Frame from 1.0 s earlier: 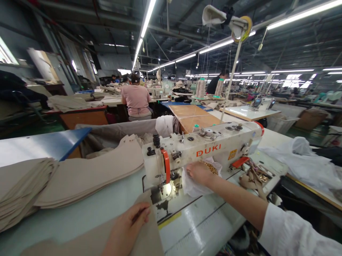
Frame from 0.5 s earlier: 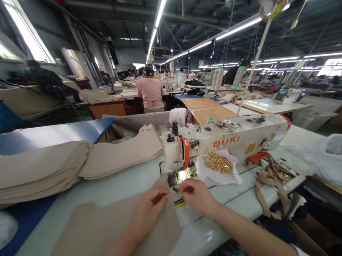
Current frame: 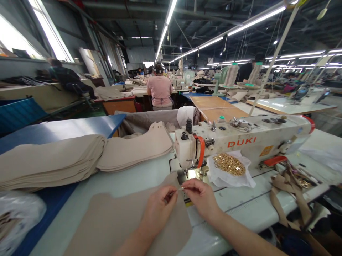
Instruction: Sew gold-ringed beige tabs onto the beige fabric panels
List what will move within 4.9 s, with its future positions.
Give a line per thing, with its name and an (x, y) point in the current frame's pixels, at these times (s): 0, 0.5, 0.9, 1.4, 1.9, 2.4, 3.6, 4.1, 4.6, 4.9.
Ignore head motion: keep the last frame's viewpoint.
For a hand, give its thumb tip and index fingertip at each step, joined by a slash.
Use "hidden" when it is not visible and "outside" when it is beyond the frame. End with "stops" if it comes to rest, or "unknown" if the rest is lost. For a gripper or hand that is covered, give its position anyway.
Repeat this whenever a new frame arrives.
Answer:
beige fabric panel: (128, 222) (128, 222) (128, 222) (128, 222) (128, 222) (128, 222) (128, 222) (136, 229) (147, 232) (147, 236)
small gold ring: (182, 188) (181, 190) (180, 190) (179, 194) (176, 201) (178, 197) (179, 193) (181, 195) (179, 189) hidden
short beige fabric tab: (177, 190) (178, 193) (178, 191) (176, 195) (176, 203) (179, 198) (181, 193) (184, 194) (184, 188) (184, 188)
left hand: (176, 194)/(178, 197) (179, 196)/(180, 202) (180, 192)/(179, 195) (178, 190)/(179, 194) (177, 202)/(173, 201) (178, 200)/(173, 200) (179, 196)/(171, 196) (168, 192)/(171, 183) (178, 202)/(180, 189) (180, 195)/(184, 193)
right hand: (186, 191)/(183, 188) (188, 193)/(181, 195) (184, 195)/(180, 195) (182, 195)/(182, 195) (176, 206)/(177, 199) (182, 197)/(183, 203) (185, 195)/(182, 199) (188, 197)/(186, 199) (186, 192)/(186, 194) (186, 191)/(186, 195)

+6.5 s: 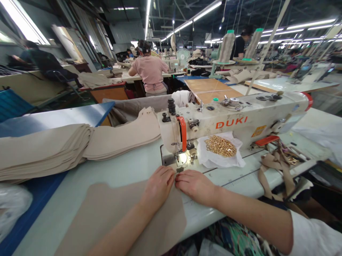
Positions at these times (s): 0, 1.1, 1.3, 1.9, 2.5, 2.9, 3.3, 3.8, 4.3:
beige fabric panel: (126, 212) (127, 211) (126, 211) (134, 197) (136, 189) (135, 192) stops
short beige fabric tab: (176, 174) (176, 173) (175, 173) (178, 162) stops
left hand: (173, 174)/(176, 179) (175, 174)/(177, 177) (174, 175)/(177, 177) (177, 164)/(180, 165) (177, 160)/(180, 161) (177, 160)/(179, 161) (177, 164)/(179, 161) (174, 167)/(179, 162) (174, 163)/(179, 160)
right hand: (177, 188)/(177, 189) (178, 185)/(177, 183) (178, 185)/(178, 183) (181, 174)/(181, 173) (181, 167)/(180, 168) (182, 168)/(180, 168) (181, 175)/(180, 175) stops

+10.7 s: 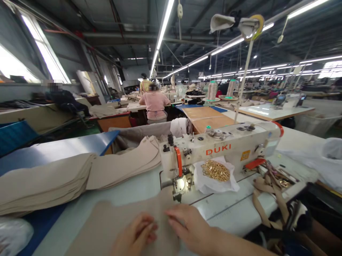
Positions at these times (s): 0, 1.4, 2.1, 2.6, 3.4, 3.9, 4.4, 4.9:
beige fabric panel: (123, 224) (140, 245) (130, 247) (118, 238) stops
small gold ring: hidden hidden hidden hidden hidden hidden (203, 173) (177, 199)
short beige fabric tab: hidden hidden hidden (157, 224) (160, 197) (159, 196) (161, 199) (167, 205)
right hand: (172, 222)/(163, 221) (165, 229)/(162, 229) (164, 232)/(159, 237) (163, 223)/(160, 230) (203, 167)/(202, 168) (205, 172)/(204, 174) (202, 174)/(204, 174) (178, 201)/(180, 200)

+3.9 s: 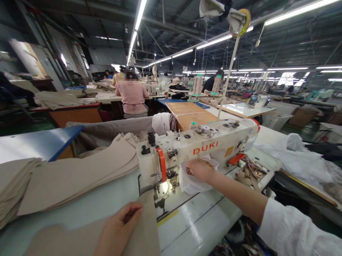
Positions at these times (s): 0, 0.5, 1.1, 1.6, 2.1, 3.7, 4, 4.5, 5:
small gold ring: hidden (188, 174) (159, 211) (155, 218) (152, 223) (153, 228) (150, 222) (150, 218) (149, 221)
short beige fabric tab: (136, 210) (138, 213) (147, 218) (150, 221) (149, 225) (151, 228) (148, 223) (151, 216) (150, 220)
left hand: (141, 210)/(143, 212) (143, 213)/(145, 215) (146, 221)/(150, 220) (150, 224)/(149, 225) (150, 227)/(148, 227) (153, 234)/(147, 233) (145, 227)/(142, 227) (150, 221)/(145, 224) (149, 223)/(144, 226)
right hand: (190, 172)/(188, 174) (188, 177)/(190, 176) (160, 213)/(163, 210) (157, 216)/(159, 214) (156, 221)/(153, 224) (156, 235)/(158, 230) (154, 221)/(154, 228) (156, 219)/(156, 224) (154, 221)/(155, 223)

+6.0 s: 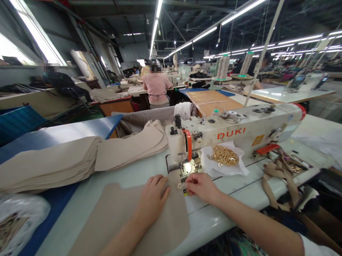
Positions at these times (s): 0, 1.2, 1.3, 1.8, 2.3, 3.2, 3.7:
beige fabric panel: (131, 217) (133, 225) (134, 226) (134, 225) (135, 225) (133, 224) (134, 221)
short beige fabric tab: (183, 185) (178, 179) (178, 179) (179, 180) (182, 183) (181, 184) (179, 184)
left hand: (168, 186)/(170, 181) (177, 181)/(179, 187) (177, 181)/(179, 187) (176, 181)/(180, 185) stops
right hand: (186, 186)/(186, 188) (180, 181)/(179, 185) (181, 179)/(179, 184) (184, 184)/(183, 186) (192, 191)/(188, 190) (185, 198)/(186, 198) (181, 199)/(182, 200)

